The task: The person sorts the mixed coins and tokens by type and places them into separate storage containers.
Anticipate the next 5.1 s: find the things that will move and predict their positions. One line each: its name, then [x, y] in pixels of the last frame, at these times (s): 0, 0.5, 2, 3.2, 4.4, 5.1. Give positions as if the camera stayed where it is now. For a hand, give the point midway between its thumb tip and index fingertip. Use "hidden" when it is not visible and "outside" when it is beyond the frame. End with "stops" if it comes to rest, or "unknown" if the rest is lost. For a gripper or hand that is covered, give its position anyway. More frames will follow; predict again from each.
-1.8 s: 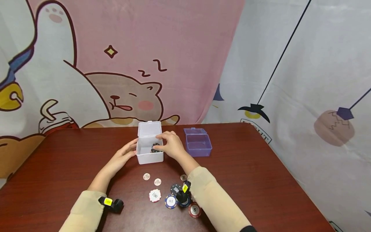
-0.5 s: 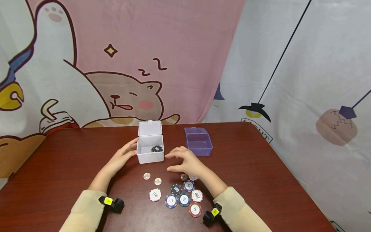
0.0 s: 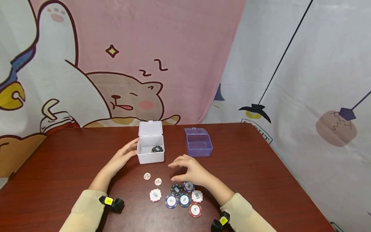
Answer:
black poker chip: [177, 189] [177, 189] [176, 188] [173, 178] [162, 149] [159, 143]
right hand: [174, 174] [177, 183] [177, 190] [174, 180] [164, 151] [161, 143]

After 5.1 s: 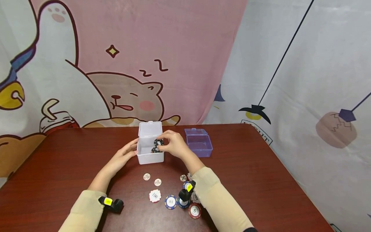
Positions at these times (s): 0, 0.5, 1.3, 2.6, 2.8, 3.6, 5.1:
right hand: [161, 144] [159, 143] [158, 144] [156, 175] [156, 180] [156, 194] [156, 199]

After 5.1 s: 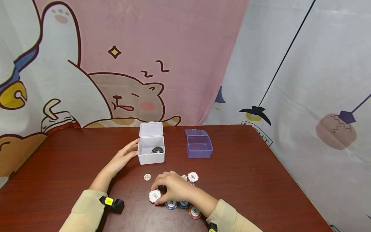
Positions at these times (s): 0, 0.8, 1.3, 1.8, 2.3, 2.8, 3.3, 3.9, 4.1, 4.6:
white poker chip: [155, 196] [156, 185] [157, 173] [158, 161] [158, 150] [157, 145] [156, 144] [157, 149] stops
right hand: [156, 199] [158, 187] [159, 175] [159, 163] [160, 152] [159, 145] [158, 144] [159, 144] [159, 144] [162, 149]

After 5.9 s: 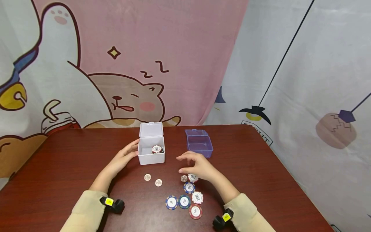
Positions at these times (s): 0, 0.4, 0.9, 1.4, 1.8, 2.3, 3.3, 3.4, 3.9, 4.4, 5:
white poker chip: [193, 177] [193, 177] [193, 177] [193, 177] [193, 178] [193, 177] [186, 170] [184, 168] [177, 162] [171, 154] [162, 146]
right hand: [182, 166] [188, 171] [194, 176] [194, 178] [195, 180] [195, 180] [188, 171] [186, 170] [179, 163] [173, 155] [164, 146]

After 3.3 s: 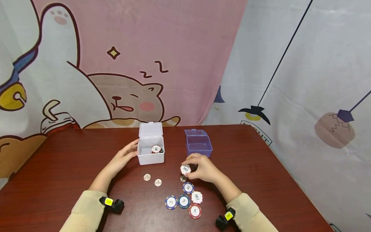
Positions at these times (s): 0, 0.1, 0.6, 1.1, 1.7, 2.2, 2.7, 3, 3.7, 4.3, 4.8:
white poker chip: [185, 169] [184, 168] [177, 162] [170, 154] [162, 146] [158, 143] [155, 144] [155, 144] [156, 150] stops
right hand: [187, 171] [186, 170] [179, 163] [172, 155] [164, 146] [159, 143] [157, 144] [157, 144] [161, 147] [164, 164] [165, 180]

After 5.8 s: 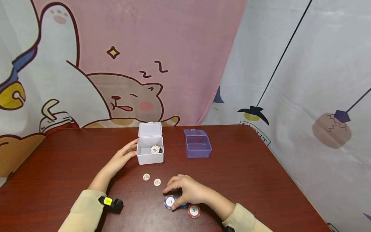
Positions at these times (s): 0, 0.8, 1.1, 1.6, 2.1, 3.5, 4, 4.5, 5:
blue poker chip: [170, 202] [170, 202] [169, 201] [168, 191] [165, 179] [158, 146] [158, 144] [157, 144] [157, 149]
right hand: [171, 202] [171, 206] [171, 204] [169, 193] [167, 181] [159, 147] stops

